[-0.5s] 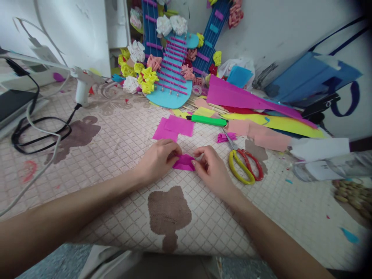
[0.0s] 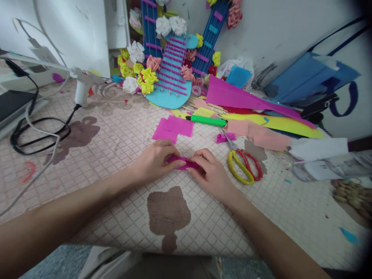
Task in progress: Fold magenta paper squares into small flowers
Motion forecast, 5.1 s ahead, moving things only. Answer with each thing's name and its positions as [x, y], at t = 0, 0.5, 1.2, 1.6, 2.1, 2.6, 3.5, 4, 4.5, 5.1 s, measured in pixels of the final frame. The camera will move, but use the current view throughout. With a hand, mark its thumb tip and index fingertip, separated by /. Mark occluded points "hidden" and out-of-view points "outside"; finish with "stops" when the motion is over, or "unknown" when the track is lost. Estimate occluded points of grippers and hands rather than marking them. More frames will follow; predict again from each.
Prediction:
left hand: [183, 162]/[180, 160] [177, 160]/[179, 159] [181, 162]/[179, 162] [177, 155]/[177, 159] [174, 155]/[175, 158] [175, 154]/[175, 157] [181, 157]/[182, 159] [183, 156]/[183, 158] [181, 153]/[179, 156] [180, 154]/[181, 153]
right hand: [190, 169]/[187, 164] [190, 169]/[186, 168] [193, 165]/[188, 167] [194, 160]/[193, 164] [193, 159]/[194, 162] [193, 159]/[193, 161] [190, 161]/[189, 157] stops

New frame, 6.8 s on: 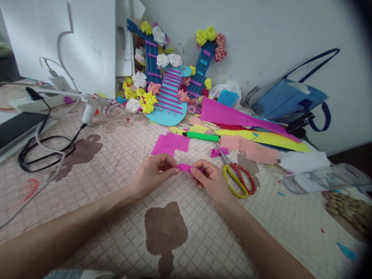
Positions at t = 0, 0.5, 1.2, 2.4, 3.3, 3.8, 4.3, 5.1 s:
magenta paper folded into a strip: [184, 167] [184, 169] [183, 173] [194, 153] [217, 151] stops
left hand: [180, 171]/[176, 168] [179, 169]/[173, 162] [184, 176]/[181, 175] [192, 152]/[191, 153] [216, 151]/[212, 149] [214, 155]/[213, 155] [191, 168]/[190, 173] [186, 174]/[193, 177]
right hand: [190, 169]/[192, 173] [190, 170]/[191, 174] [187, 176]/[186, 178] [229, 167]/[230, 164] [234, 172]/[241, 164] [229, 165]/[228, 172] [189, 170]/[191, 179] [187, 178]/[191, 188]

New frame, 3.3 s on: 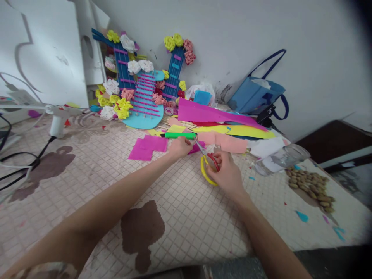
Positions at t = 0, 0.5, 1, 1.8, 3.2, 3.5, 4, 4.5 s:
left hand: [194, 148]/[190, 147] [188, 151]/[188, 151] [162, 166]/[162, 171] [158, 172]/[165, 174] [161, 175]/[164, 180] [162, 177]/[163, 179] [149, 154]/[151, 157] [141, 148]/[143, 149]
right hand: [209, 164]/[215, 157] [199, 159]/[201, 165] [160, 168]/[165, 177] [159, 175]/[164, 185] [158, 179]/[165, 189] [158, 178]/[163, 187] [162, 169]/[164, 178] [162, 172]/[164, 172]

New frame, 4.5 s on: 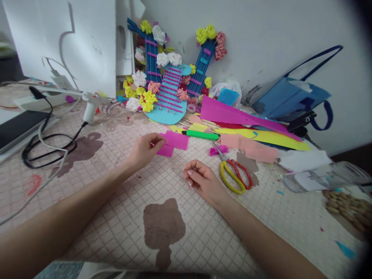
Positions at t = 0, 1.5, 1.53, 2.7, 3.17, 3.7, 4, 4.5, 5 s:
magenta paper square: [176, 140] [184, 165] [184, 165] [182, 168] stops
left hand: [165, 143]/[166, 144] [171, 157]/[179, 157] [171, 156]/[178, 155] [177, 181]/[179, 178] [172, 180]/[175, 181] [177, 178]/[180, 181] [173, 180]/[176, 179] [175, 176]/[177, 179] [175, 176]/[177, 178]
right hand: [187, 171]/[187, 170] [189, 172]/[194, 148] [189, 172]/[194, 148] [190, 180]/[186, 178] [194, 183]/[190, 184] [189, 181]/[188, 183] [189, 182]/[189, 183] [187, 180]/[186, 182] [187, 179]/[186, 180]

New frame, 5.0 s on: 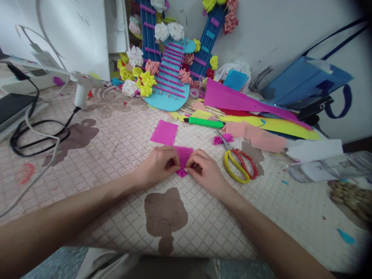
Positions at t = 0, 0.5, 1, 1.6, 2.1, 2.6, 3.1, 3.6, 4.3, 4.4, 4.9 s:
left hand: [176, 165]/[178, 168] [175, 164]/[177, 167] [177, 165]/[178, 166] [179, 172]/[177, 167] [180, 182]/[176, 167] [167, 156]/[170, 155] [180, 170]/[181, 166] [183, 170]/[180, 166] [180, 166]/[181, 164] [177, 165]/[181, 164] [176, 155]/[174, 138]
right hand: [188, 169]/[188, 170] [187, 168]/[187, 170] [187, 168]/[187, 168] [186, 171]/[185, 169] [183, 170]/[185, 170] [182, 172]/[186, 169] [184, 172]/[185, 165] [193, 165]/[192, 162] [194, 154]/[191, 149] [191, 153]/[189, 148] [192, 151]/[196, 147]

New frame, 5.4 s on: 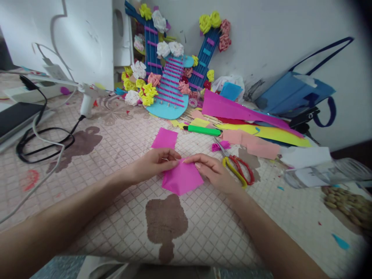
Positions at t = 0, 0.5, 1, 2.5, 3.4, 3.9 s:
magenta paper square: [183, 177] [185, 163] [183, 167] stops
left hand: [179, 162]/[181, 160] [181, 172]/[179, 148] [173, 164]/[180, 163] [174, 170]/[176, 173] [177, 167]/[179, 171] [177, 168]/[181, 166]
right hand: [196, 164]/[185, 164] [197, 166]/[195, 168] [195, 174]/[189, 177] [195, 173]/[191, 175] [188, 172]/[188, 174] [188, 171]/[188, 173]

